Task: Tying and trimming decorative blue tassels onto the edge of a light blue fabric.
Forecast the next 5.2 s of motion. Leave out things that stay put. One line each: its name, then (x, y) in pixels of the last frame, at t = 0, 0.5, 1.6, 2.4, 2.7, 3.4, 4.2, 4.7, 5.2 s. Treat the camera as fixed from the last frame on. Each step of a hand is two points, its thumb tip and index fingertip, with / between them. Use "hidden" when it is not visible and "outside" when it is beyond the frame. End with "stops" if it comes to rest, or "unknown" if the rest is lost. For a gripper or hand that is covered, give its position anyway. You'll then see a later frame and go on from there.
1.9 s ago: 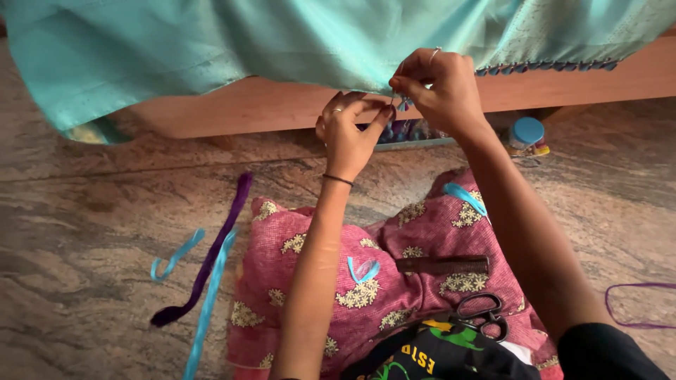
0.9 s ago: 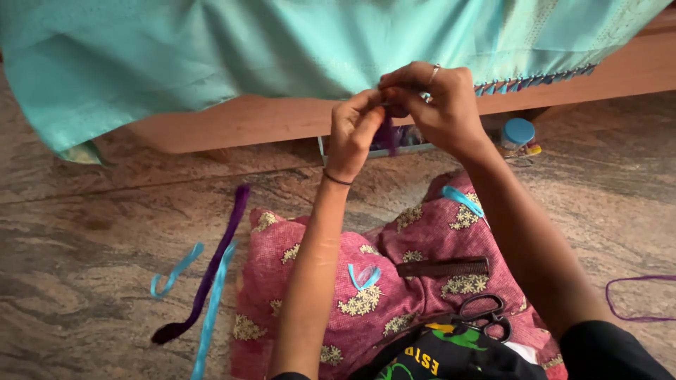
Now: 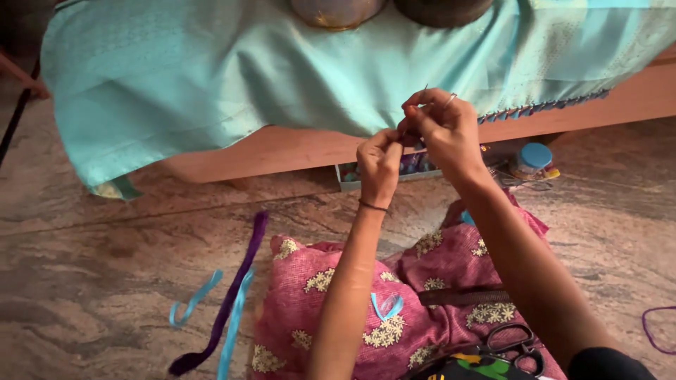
purple thread tassel: (407, 137) (407, 131) (390, 149) (391, 137) (393, 138) (399, 139) (406, 130) (393, 127) (385, 125)
blue thread bundle with needle: (467, 217) (467, 217) (467, 217) (467, 217) (467, 217) (467, 217) (481, 202) (496, 177) (488, 201)
light blue fabric: (338, 76) (340, 83) (328, 82) (324, 70) (333, 75) (342, 95) (341, 101) (325, 100) (325, 78)
left hand: (395, 144)/(407, 138) (398, 143)/(414, 139) (389, 144)/(377, 147) (390, 136)/(396, 143) (392, 153)/(388, 144) (393, 139)/(396, 144) (385, 132)/(379, 132) (372, 130)/(371, 131) (382, 176)/(375, 174)
right hand: (410, 108)/(407, 108) (417, 88)/(414, 87) (397, 211)/(384, 205) (388, 151)/(383, 150) (399, 140)/(393, 141) (390, 159)/(386, 157) (505, 210)/(504, 205) (500, 208)/(495, 201) (463, 289)/(455, 278)

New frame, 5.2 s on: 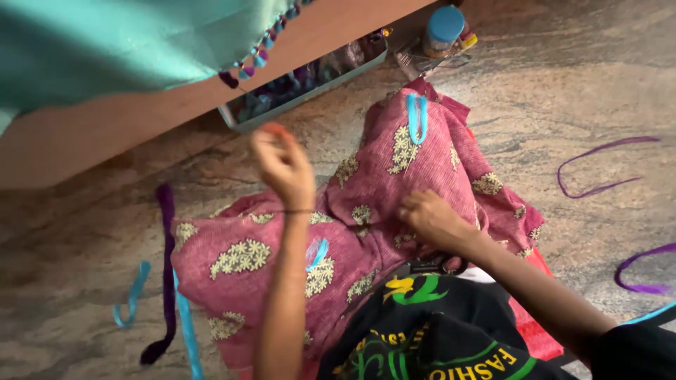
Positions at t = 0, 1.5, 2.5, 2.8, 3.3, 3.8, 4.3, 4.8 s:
purple thread tassel: (228, 79) (228, 79) (228, 79) (228, 79) (260, 102) (248, 105) stops
blue thread bundle with needle: (417, 118) (400, 148) (360, 166) (360, 147) (344, 128) (331, 130) (317, 131) (314, 124)
dark brown comb: hidden (430, 161) (383, 247) stops
light blue fabric: (143, 40) (143, 40) (143, 40) (143, 40) (134, 26) (121, 29) (129, 30) (136, 34)
left hand: (287, 131)/(278, 129) (383, 164)/(387, 166) (346, 155)/(346, 151) (245, 91)/(232, 86) (289, 104)/(286, 101) stops
right hand: (410, 219)/(401, 210) (455, 161)/(454, 157) (354, 151)/(349, 146) (359, 121)/(353, 116) (332, 106)/(324, 92) (300, 101)/(293, 97) (296, 102)/(289, 98) (294, 101)/(289, 97)

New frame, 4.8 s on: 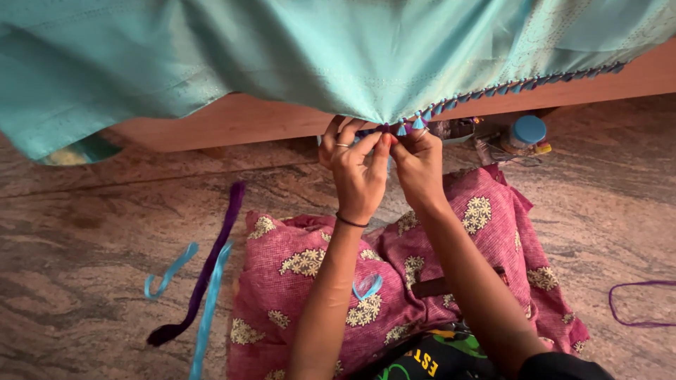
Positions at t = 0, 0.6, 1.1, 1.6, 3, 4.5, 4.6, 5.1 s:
purple thread tassel: (386, 129) (387, 128) hidden hidden (417, 137) (398, 143) stops
blue thread bundle with needle: (392, 161) (392, 160) (372, 154) hidden (410, 125) (411, 103) stops
light blue fabric: (319, 51) (326, 50) (318, 48) (317, 49) (325, 55) (320, 73) (327, 72) (332, 72)
left hand: (391, 138)/(387, 135) (391, 138)/(389, 136) (385, 142)/(386, 134) (392, 140)/(393, 128) (409, 139)/(413, 130) (400, 146)/(409, 151) (396, 146)/(407, 150) (393, 145)/(404, 140)
right hand: (387, 137)/(384, 133) (404, 132)/(413, 120) (383, 136)/(383, 126) (396, 128)/(390, 126) (435, 92)/(431, 87) (452, 23)/(443, 34) (449, 14)/(438, 35) (442, 16)/(432, 30)

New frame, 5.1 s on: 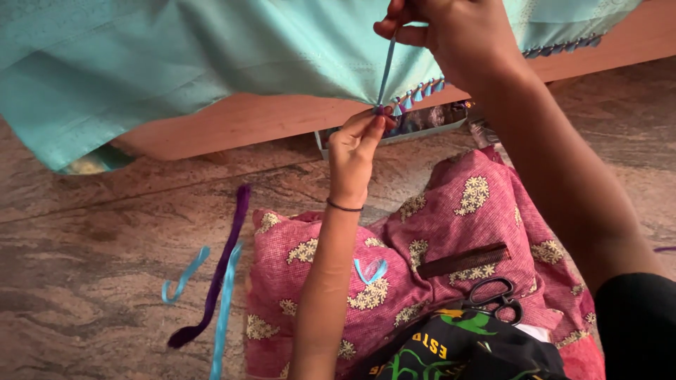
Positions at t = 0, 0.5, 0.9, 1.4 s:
blue thread bundle with needle: (387, 72) (382, 135) (379, 143) (379, 125)
right hand: outside (396, 175)/(381, 172) (381, 211)/(360, 203) (395, 175)/(388, 168)

